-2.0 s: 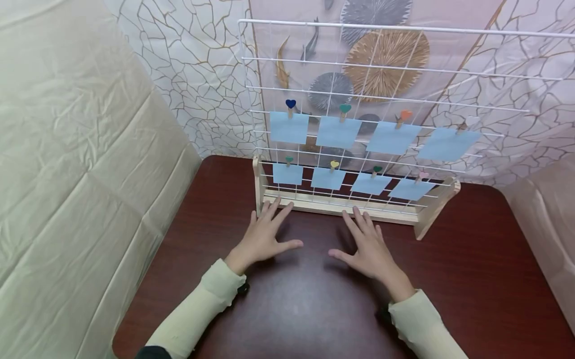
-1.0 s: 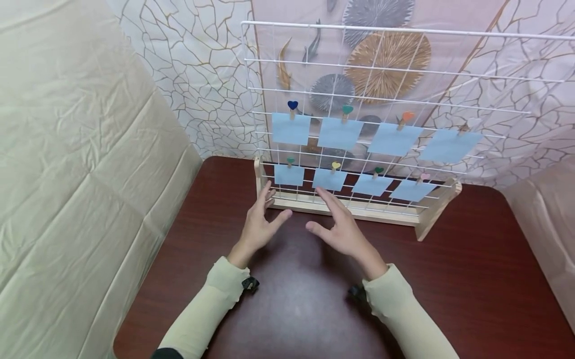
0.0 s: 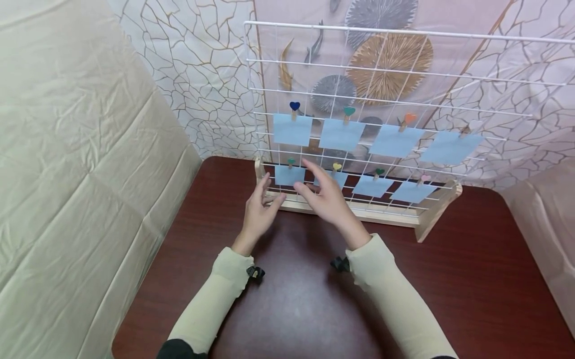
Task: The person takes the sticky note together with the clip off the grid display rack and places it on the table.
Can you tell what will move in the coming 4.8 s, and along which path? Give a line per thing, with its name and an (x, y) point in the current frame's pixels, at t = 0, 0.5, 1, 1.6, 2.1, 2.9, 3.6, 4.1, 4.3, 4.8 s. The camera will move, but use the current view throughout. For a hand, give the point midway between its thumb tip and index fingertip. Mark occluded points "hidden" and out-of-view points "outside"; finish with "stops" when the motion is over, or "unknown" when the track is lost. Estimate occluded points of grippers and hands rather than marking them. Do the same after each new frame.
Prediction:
right hand: (303, 171) (298, 166) stops

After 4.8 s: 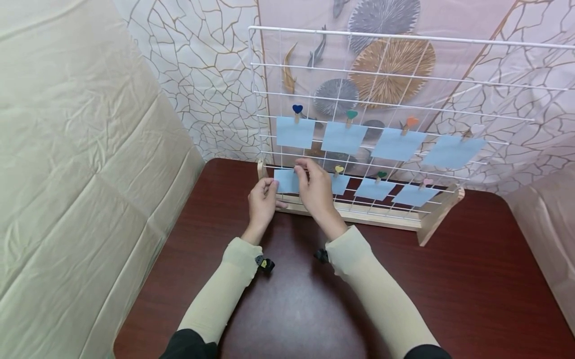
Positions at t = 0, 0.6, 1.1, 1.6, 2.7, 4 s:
light blue sticky note: (287, 182) (285, 185) (286, 198) (280, 208) (268, 228) (252, 242)
wooden clip with teal heart: (296, 169) (300, 177) (310, 187) (323, 200) (355, 233) (381, 258)
left hand: (284, 181) (281, 186) (279, 197) (274, 207) (263, 225) (247, 239)
right hand: (301, 164) (306, 171) (317, 181) (330, 193) (362, 224) (386, 249)

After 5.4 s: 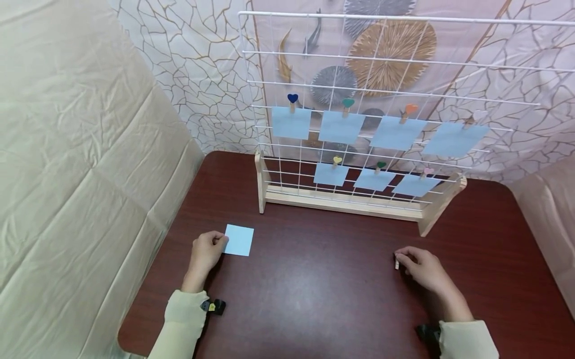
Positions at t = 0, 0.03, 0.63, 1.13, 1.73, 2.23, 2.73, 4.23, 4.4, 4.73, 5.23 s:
left hand: (233, 237) (233, 237) (233, 234) (236, 235) (235, 235) (235, 234) (252, 215) (306, 184) (308, 182) (313, 179) (317, 177)
right hand: (399, 254) (399, 254) (399, 252) (403, 251) (402, 254) (400, 246) (388, 218) (357, 169) (354, 168) (350, 164) (346, 161)

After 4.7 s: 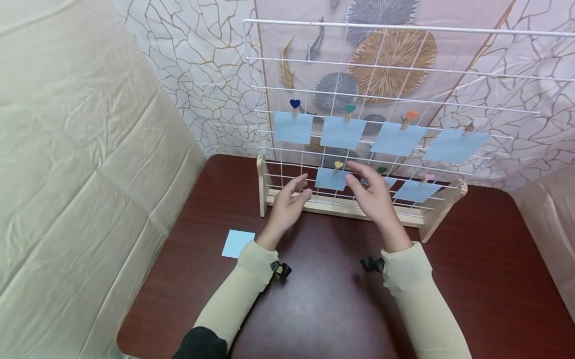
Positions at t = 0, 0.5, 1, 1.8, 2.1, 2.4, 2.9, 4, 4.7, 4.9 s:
light blue sticky note: (332, 178) (332, 178) (332, 178) (330, 180) (329, 180) (328, 180) (329, 180) (320, 193) (309, 204) (306, 207)
wooden clip with yellow heart: (338, 167) (338, 167) (338, 167) (337, 166) (337, 167) hidden hidden (348, 183) (371, 208) (379, 213)
left hand: (314, 182) (318, 181) (323, 177) (324, 182) (323, 181) (323, 180) (323, 181) (312, 192) (300, 203) (297, 205)
right hand: (351, 169) (347, 165) (342, 163) (341, 163) (341, 164) (341, 163) (343, 165) (355, 177) (378, 200) (385, 205)

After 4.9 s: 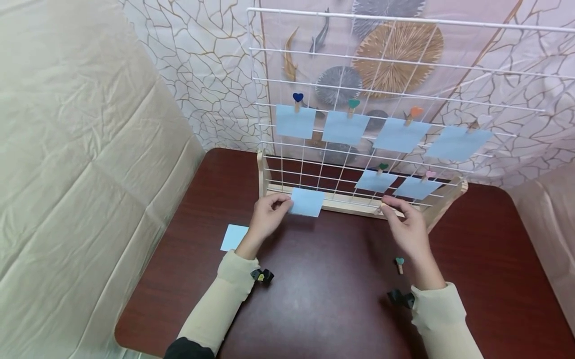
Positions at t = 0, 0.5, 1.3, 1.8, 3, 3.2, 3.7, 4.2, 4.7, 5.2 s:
light blue sticky note: (306, 202) (297, 212) (288, 226) (286, 235) (279, 246) stops
wooden clip with yellow heart: (379, 209) (401, 227) (413, 252) (415, 265) stops
left hand: (298, 201) (289, 212) (281, 222) (279, 229) (272, 239) (272, 238) (270, 236) (270, 237) (264, 240) (268, 235)
right hand: (386, 201) (408, 219) (417, 244) (417, 257) (416, 258) (417, 258) (416, 257) (415, 256) (415, 255) (418, 245)

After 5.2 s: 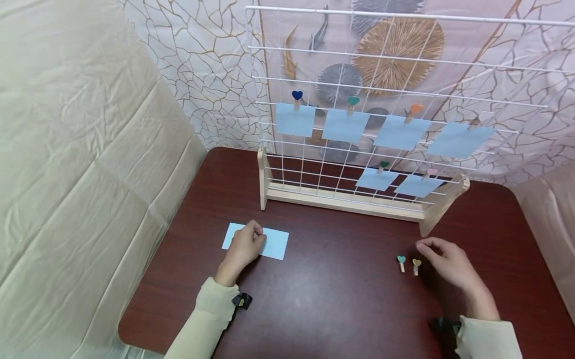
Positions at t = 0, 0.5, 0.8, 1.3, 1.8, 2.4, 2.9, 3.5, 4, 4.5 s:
left hand: (269, 233) (296, 213) (317, 198) (339, 186) (350, 184) (358, 178) (365, 179) (367, 182) stops
right hand: (420, 244) (416, 203) (407, 181) (398, 169) (391, 164) stops

